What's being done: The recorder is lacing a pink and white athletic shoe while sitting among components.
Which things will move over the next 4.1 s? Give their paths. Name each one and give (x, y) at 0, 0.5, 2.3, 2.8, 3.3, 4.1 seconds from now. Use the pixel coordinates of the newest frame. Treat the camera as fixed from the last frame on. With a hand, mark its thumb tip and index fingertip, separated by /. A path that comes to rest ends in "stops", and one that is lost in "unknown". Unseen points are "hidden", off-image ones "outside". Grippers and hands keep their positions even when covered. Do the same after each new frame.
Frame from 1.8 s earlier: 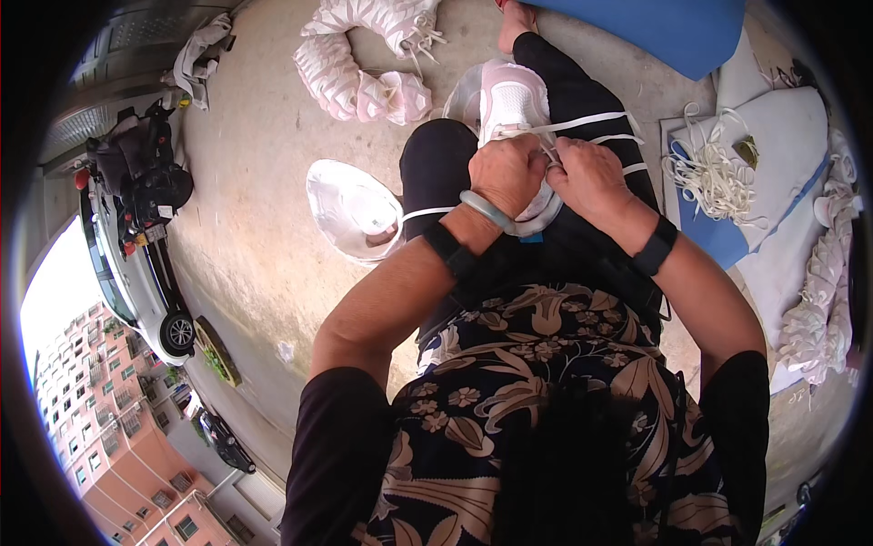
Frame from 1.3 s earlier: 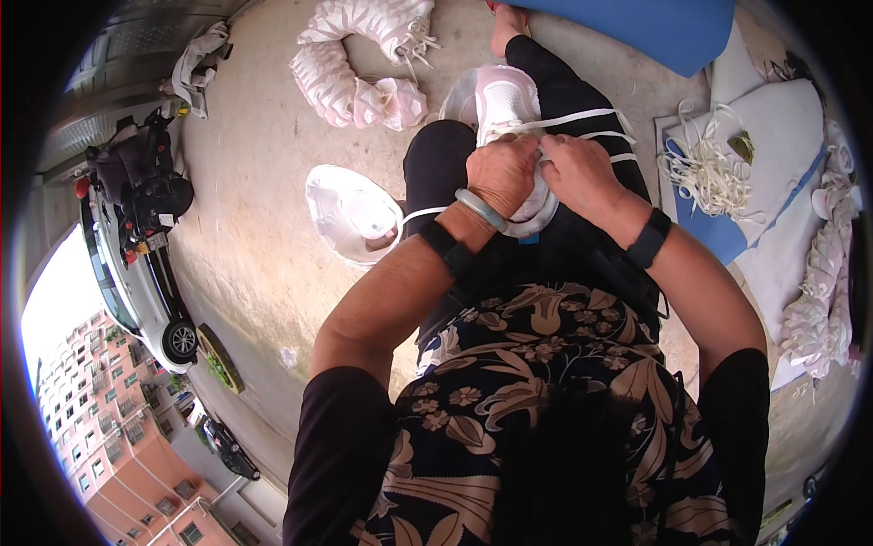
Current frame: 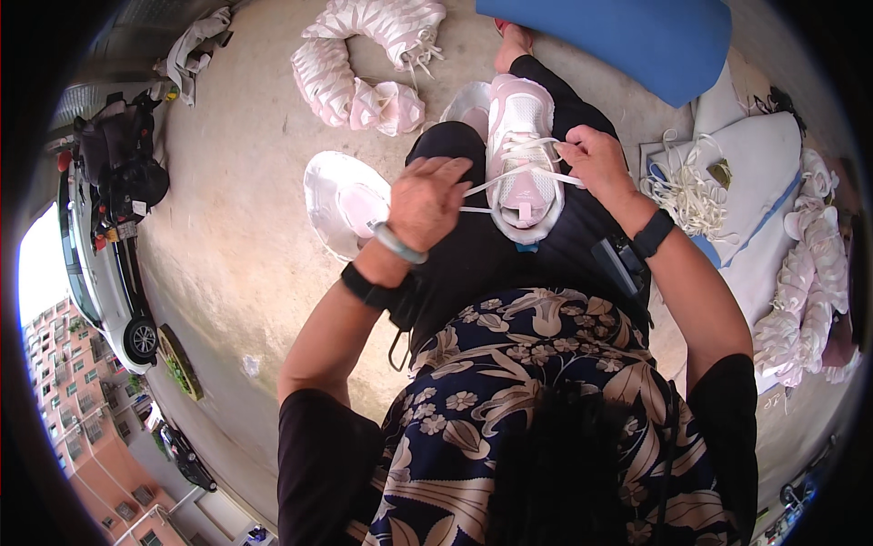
white shoelace: (527, 162) (534, 155) (554, 151) (559, 158) (570, 158) (557, 132)
left hand: (463, 184)/(468, 163) (508, 186)/(523, 158) (484, 174)/(493, 172) (499, 176)/(506, 169) (555, 187)/(558, 178) (547, 101)/(556, 96)
right hand: (560, 144)/(568, 145) (549, 142)/(550, 153) (754, 103)/(724, 78) unknown

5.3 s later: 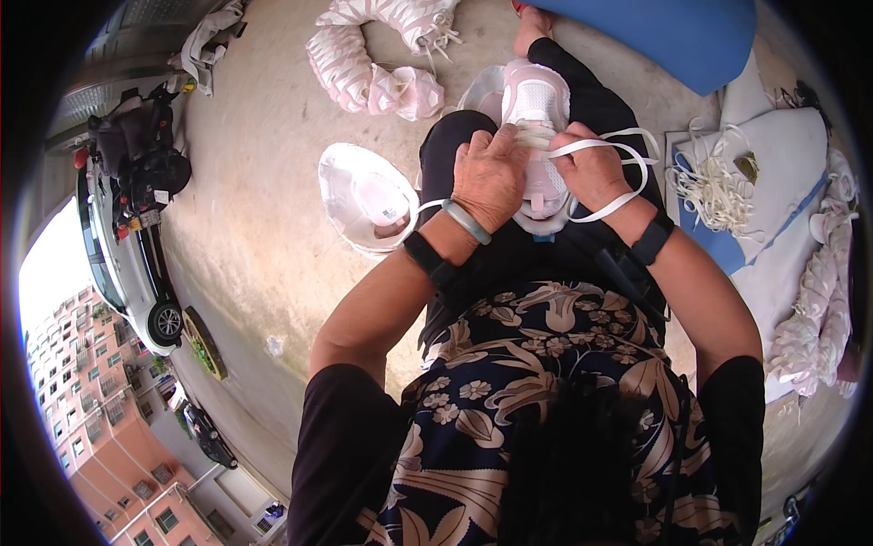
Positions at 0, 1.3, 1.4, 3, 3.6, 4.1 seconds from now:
white shoelace: (567, 147) (567, 159) (568, 160) (569, 153) (566, 141) (557, 122)

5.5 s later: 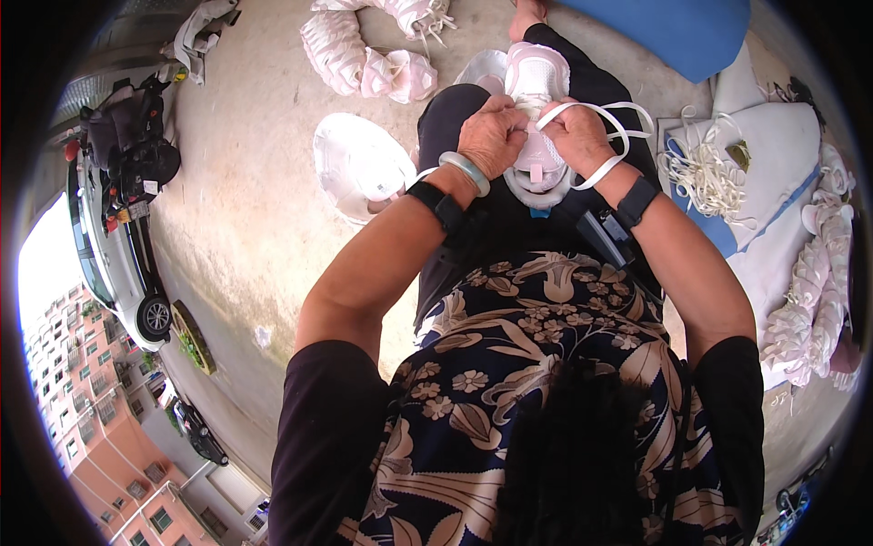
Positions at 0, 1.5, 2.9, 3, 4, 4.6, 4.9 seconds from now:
left hand: (521, 136)/(524, 122) (434, 139)/(436, 120) (419, 152)/(412, 150) (402, 157)/(397, 156) (512, 140)/(514, 153) (512, 126)/(513, 138) (498, 134)/(498, 137)
right hand: (545, 122)/(545, 118) (671, 153)/(656, 150) (721, 217)/(716, 205) (734, 224)/(729, 211) (584, 136)/(583, 151) (583, 122)/(577, 125) (584, 131)/(579, 131)

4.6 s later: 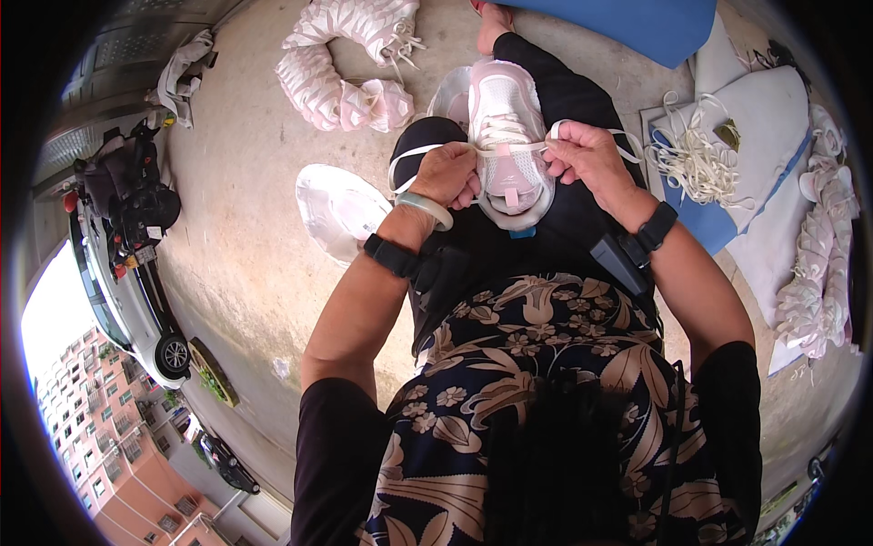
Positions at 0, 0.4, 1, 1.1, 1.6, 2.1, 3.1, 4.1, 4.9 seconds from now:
left hand: (477, 156)/(481, 167) (463, 168)/(464, 171) (471, 161)/(471, 168) (471, 160)/(473, 165) (470, 145)/(471, 145) (476, 147)/(467, 151) (499, 179)/(477, 156) (482, 174)/(483, 156) (470, 146)/(474, 139)
right hand: (549, 140)/(544, 142) (550, 149)/(545, 150) (546, 150)/(559, 155) (549, 151)/(564, 156) (526, 181)/(509, 162) (530, 178)/(514, 148) (516, 165)/(513, 161) (612, 192)/(614, 190) (573, 193)/(565, 165)

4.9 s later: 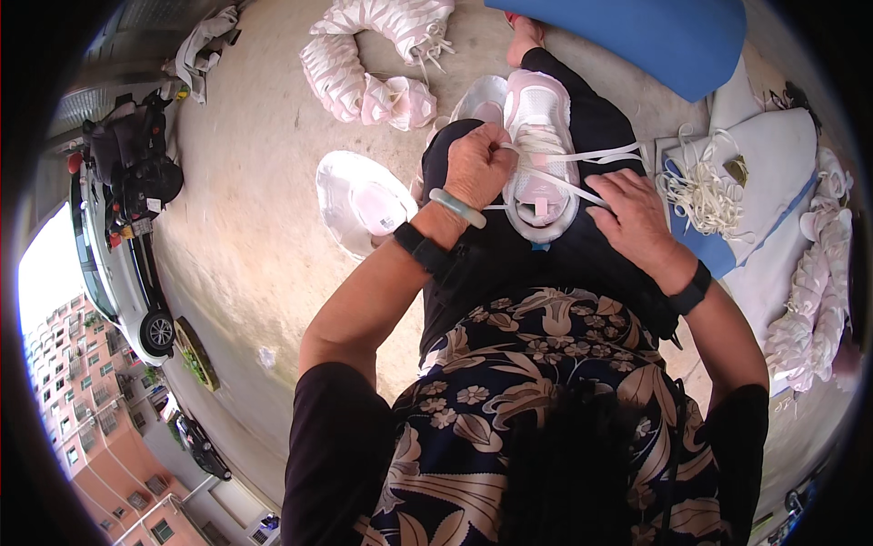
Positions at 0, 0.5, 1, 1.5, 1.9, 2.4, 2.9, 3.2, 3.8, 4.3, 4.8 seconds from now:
white shoelace: (544, 158) (570, 158) (569, 153) (565, 153) (562, 153) (563, 151) (568, 159) (541, 165) stops
left hand: (503, 152)/(508, 146) (547, 174)/(558, 163) (546, 175)/(553, 168) (546, 181)/(556, 163) (547, 181)/(559, 162) (551, 180)/(562, 161) (548, 167)/(551, 149) (433, 200)/(431, 191) (460, 185)/(452, 173) (515, 159)/(503, 167) (505, 152)/(494, 155)
right hand: (598, 210)/(594, 183) (604, 166)/(603, 160) (602, 162)/(596, 159) (593, 163)/(589, 164) (584, 162)/(581, 165) (586, 164)/(581, 165) (598, 169)/(587, 157) (596, 172)/(580, 155) (592, 166)/(596, 165) (567, 186)/(587, 191) (566, 185)/(584, 190)

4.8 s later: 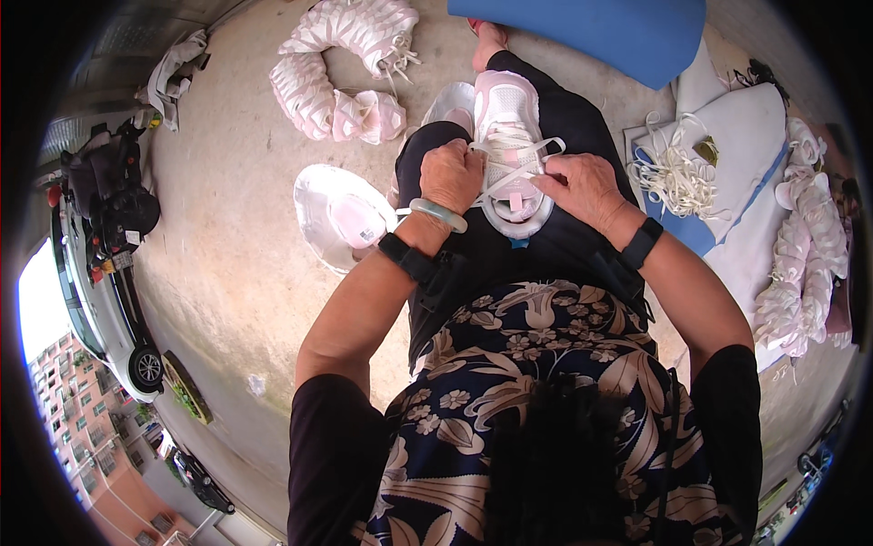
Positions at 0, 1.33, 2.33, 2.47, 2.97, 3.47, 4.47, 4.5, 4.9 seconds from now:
left hand: (477, 154)/(467, 159) (481, 203)/(471, 202) (436, 196)/(434, 188) (429, 197)/(428, 185) (436, 202)/(429, 199) (523, 303)/(518, 296) (355, 219)/(349, 221) stops
right hand: (540, 181)/(557, 184) (557, 136)/(556, 136) (569, 194)/(568, 186) (578, 174)/(578, 168) (589, 182)/(598, 181) (592, 159)/(590, 155) (596, 166)/(589, 168) (608, 164)/(603, 165) (660, 197)/(663, 199)

